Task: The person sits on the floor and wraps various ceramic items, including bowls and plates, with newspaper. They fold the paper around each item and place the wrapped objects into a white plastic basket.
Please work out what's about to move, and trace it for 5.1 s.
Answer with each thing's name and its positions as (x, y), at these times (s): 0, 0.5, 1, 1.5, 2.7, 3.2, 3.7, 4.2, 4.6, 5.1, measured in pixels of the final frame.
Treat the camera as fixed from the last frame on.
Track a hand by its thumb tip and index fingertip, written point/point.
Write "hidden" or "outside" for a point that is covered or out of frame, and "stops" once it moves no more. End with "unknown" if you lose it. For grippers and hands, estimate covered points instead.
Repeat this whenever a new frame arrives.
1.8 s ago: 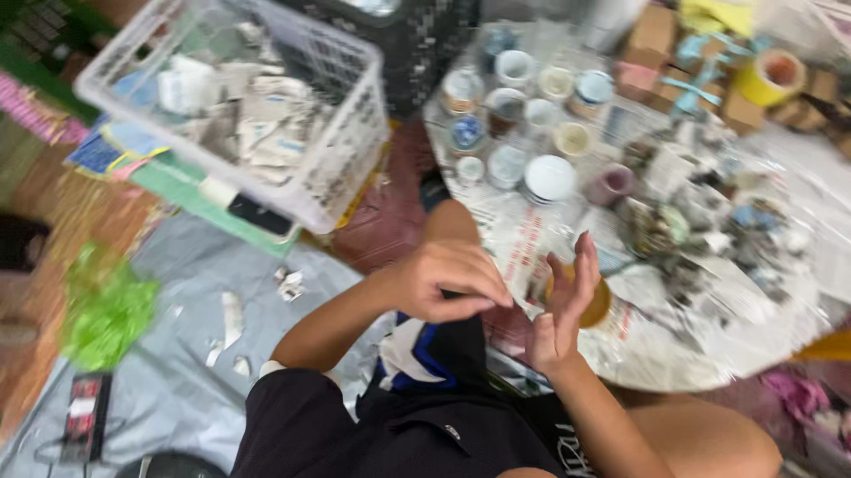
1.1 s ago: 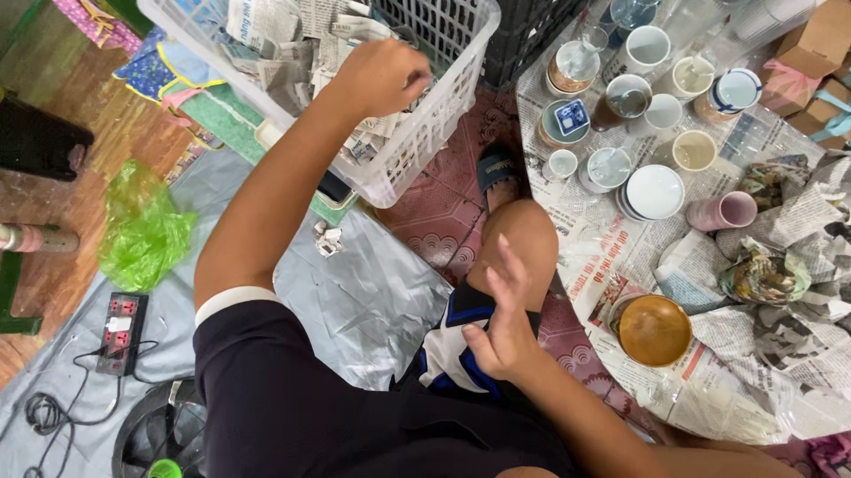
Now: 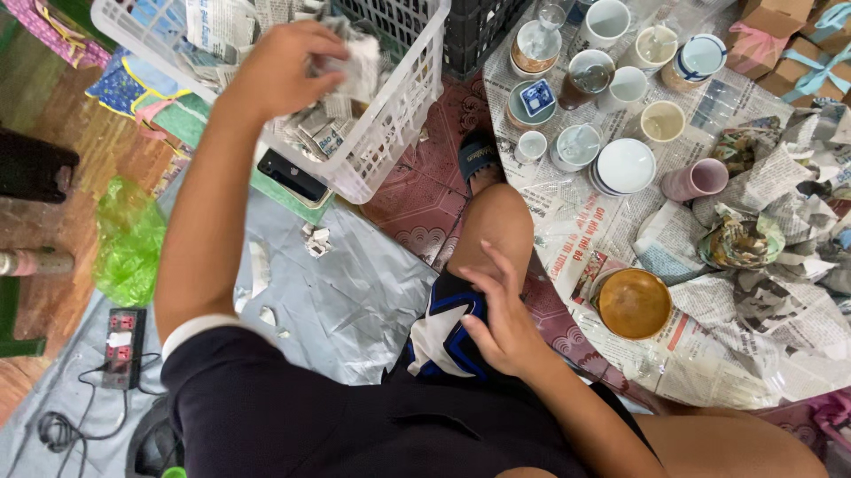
newspaper sheet with blue panel: (356, 66) (487, 213) (630, 342) (635, 327) (672, 341) (669, 342) (652, 336) (554, 317) (482, 311) (488, 327)
left hand: (338, 80)/(341, 56) (468, 227)/(462, 233) (626, 343)/(637, 321) (605, 306)/(609, 298) (605, 312)/(599, 314) (630, 334)/(652, 291) (611, 316)/(616, 307) (529, 243)/(540, 233) (467, 238)/(454, 236) (483, 307)/(477, 297)
right hand: (464, 316)/(470, 270) (545, 343)/(571, 297) (606, 359)/(630, 340) (643, 354)/(655, 347) (755, 395)/(747, 382) (714, 372)/(709, 377) (708, 372)/(703, 376) (633, 352)/(650, 358) (526, 363)/(528, 347) (537, 356)/(535, 347)

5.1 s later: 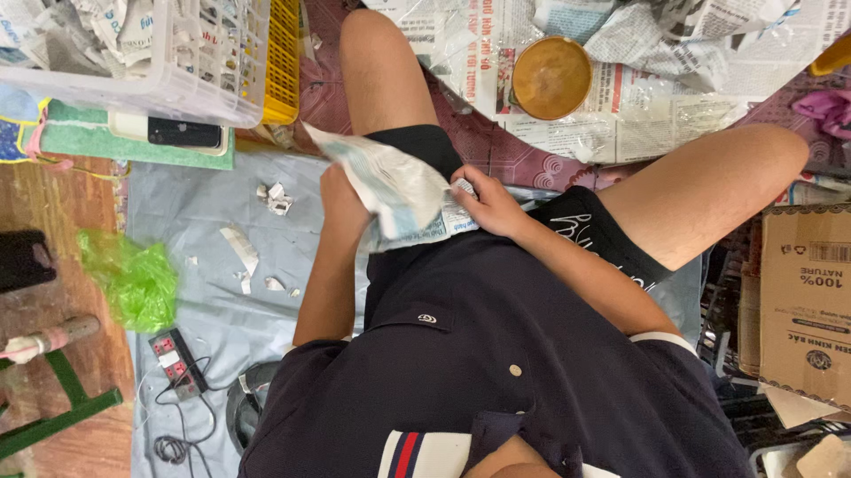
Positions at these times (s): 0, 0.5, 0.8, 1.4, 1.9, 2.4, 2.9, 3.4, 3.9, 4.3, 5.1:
newspaper sheet with blue panel: (396, 190) (397, 168) (407, 158) (414, 143) (404, 109) (403, 106) (363, 95) (377, 113) (397, 111) (394, 122) (412, 156)
small blue and white ceramic dish: hidden hidden hidden hidden outside outside (411, 63) (434, 111) (473, 103) (429, 132) (425, 139)
left hand: (381, 173)/(373, 167) (394, 158)/(381, 162) (417, 152)/(395, 107) (436, 130)/(411, 77) (431, 115)/(420, 71) (439, 130)/(418, 78) (440, 172)/(419, 125) (426, 185)/(416, 161) (441, 148)/(457, 134) (388, 149)/(381, 137) (401, 162)/(402, 139)
right hand: (455, 191)/(453, 184) (446, 197)/(446, 198) (464, 179)/(458, 181) (495, 68)/(501, 41) outside outside (431, 99)/(418, 26) (443, 143)/(438, 75) (506, 115)/(474, 70) (426, 170)/(438, 95) (408, 175)/(423, 92)

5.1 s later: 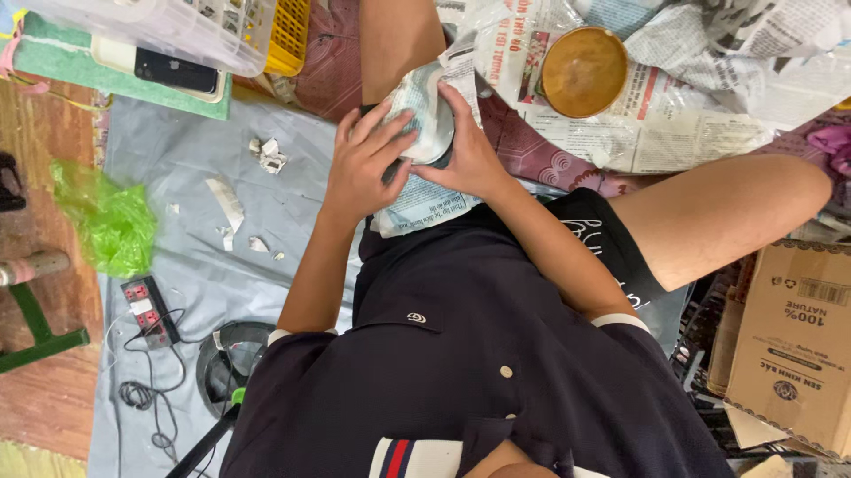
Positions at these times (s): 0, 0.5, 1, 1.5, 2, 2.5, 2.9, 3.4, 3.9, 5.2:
newspaper sheet with blue panel: (423, 153) (434, 153) (420, 170) (414, 184) (420, 162) (427, 166) (417, 160) (413, 155) (410, 148) (415, 153)
small blue and white ceramic dish: (439, 135) (432, 143) hidden hidden hidden (423, 142) hidden hidden hidden hidden
left hand: (411, 159)/(415, 135) (410, 166)/(416, 153) (409, 164)/(409, 156) (418, 129)/(420, 85) (405, 114)/(406, 94) (412, 115)/(410, 96) (411, 113)/(408, 95) (410, 117)/(410, 98) (409, 114)/(410, 91) (416, 136)/(413, 101)
right hand: (414, 170)/(445, 84) (453, 101)/(478, 46) (437, 155)/(415, 132) (428, 160)/(424, 134) (468, 159)/(466, 147) (471, 155)/(463, 155) (444, 162)/(446, 155) (420, 172)/(420, 147) (418, 195)/(412, 139) (436, 126)/(433, 104)

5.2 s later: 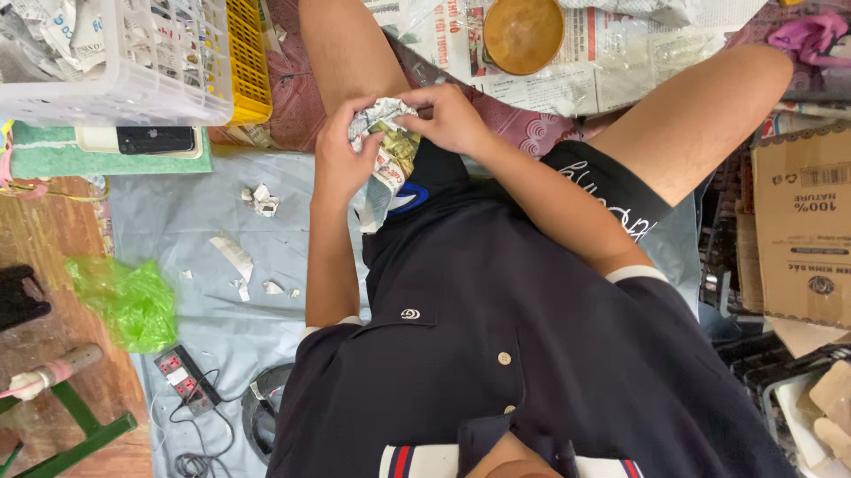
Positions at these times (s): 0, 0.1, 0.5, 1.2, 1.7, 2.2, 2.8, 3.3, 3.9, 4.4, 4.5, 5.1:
newspaper sheet with blue panel: (386, 153) (386, 151) (387, 153) (384, 148) (391, 132) (379, 122) (385, 129) (390, 134) (402, 129) (401, 135) (400, 132) (414, 122)
left hand: (381, 135)/(368, 103) (375, 129)/(355, 98) (365, 162)/(368, 173) (363, 201)/(349, 166) (399, 140)/(380, 133) (389, 145)/(388, 122) (386, 165)/(387, 149) (364, 148)/(334, 120) (381, 155)/(382, 133) (383, 141)/(370, 117) (390, 140)/(375, 112) (403, 122)/(394, 118)
right hand: (399, 123)/(392, 104) (400, 116)/(397, 95) (405, 120)/(405, 106) (415, 119)/(415, 107) (409, 130)/(415, 115) (405, 145)/(408, 110) (395, 144)/(403, 124) (396, 142)/(409, 127) (397, 142)/(409, 126) (399, 145)/(407, 123) (400, 144)/(407, 122) (417, 128)/(421, 100)

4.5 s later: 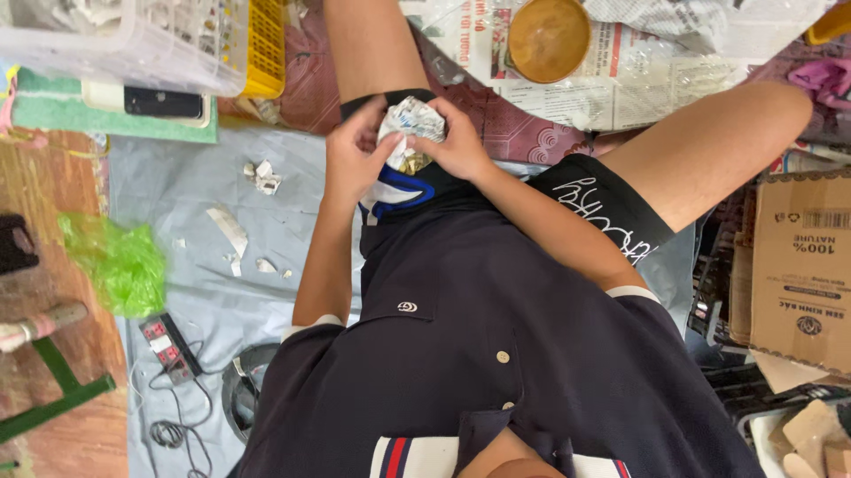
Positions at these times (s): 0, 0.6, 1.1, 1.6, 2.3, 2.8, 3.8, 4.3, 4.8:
newspaper sheet with blue panel: (411, 129) (426, 121) (505, 78) (679, 43) outside outside outside stops
left hand: (400, 137)/(388, 108) (415, 120)/(407, 115) (495, 64)/(496, 47) (693, 12)/outside outside outside (225, 96)/(227, 63) outside outside
right hand: (410, 142)/(419, 120) (428, 127)/(435, 100) (532, 87)/(542, 49) (712, 58)/(754, 19) (738, 71)/(779, 43) (682, 63)/(692, 41) (351, 166)/(335, 87) (213, 187)/(141, 112) (186, 166)/(120, 84)

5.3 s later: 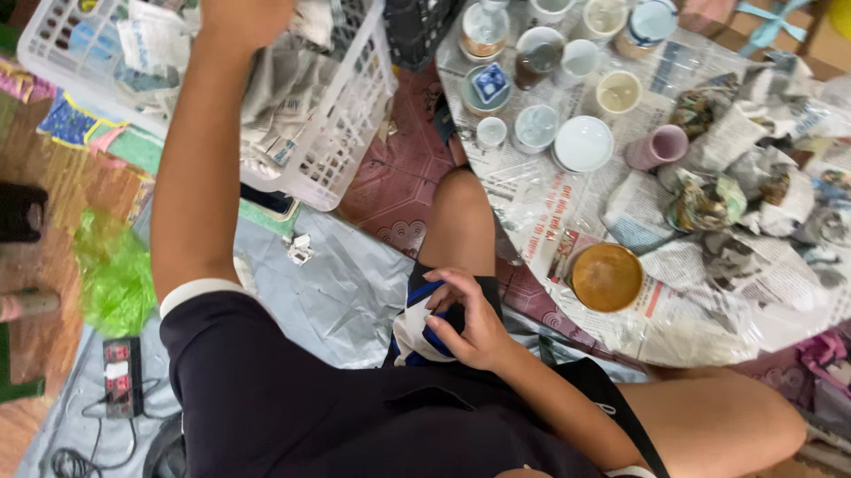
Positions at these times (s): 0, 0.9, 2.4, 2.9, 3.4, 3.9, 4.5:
folded newspaper piece: (310, 24) (634, 365) (629, 363) (598, 334) (605, 345) (609, 348) (609, 322)
left hand: (286, 12)/(278, 4) (629, 337)/(617, 331) (626, 353)/(610, 349) (611, 339)/(591, 330) (604, 341)/(584, 333) (596, 328)/(581, 337) (577, 320)/(569, 330)
right hand: (432, 320)/(444, 273) (652, 369)/(689, 350) (587, 407)/(643, 364) (593, 358)/(599, 349) (615, 377)/(612, 357) (633, 377)/(629, 355) (652, 332)/(641, 314)

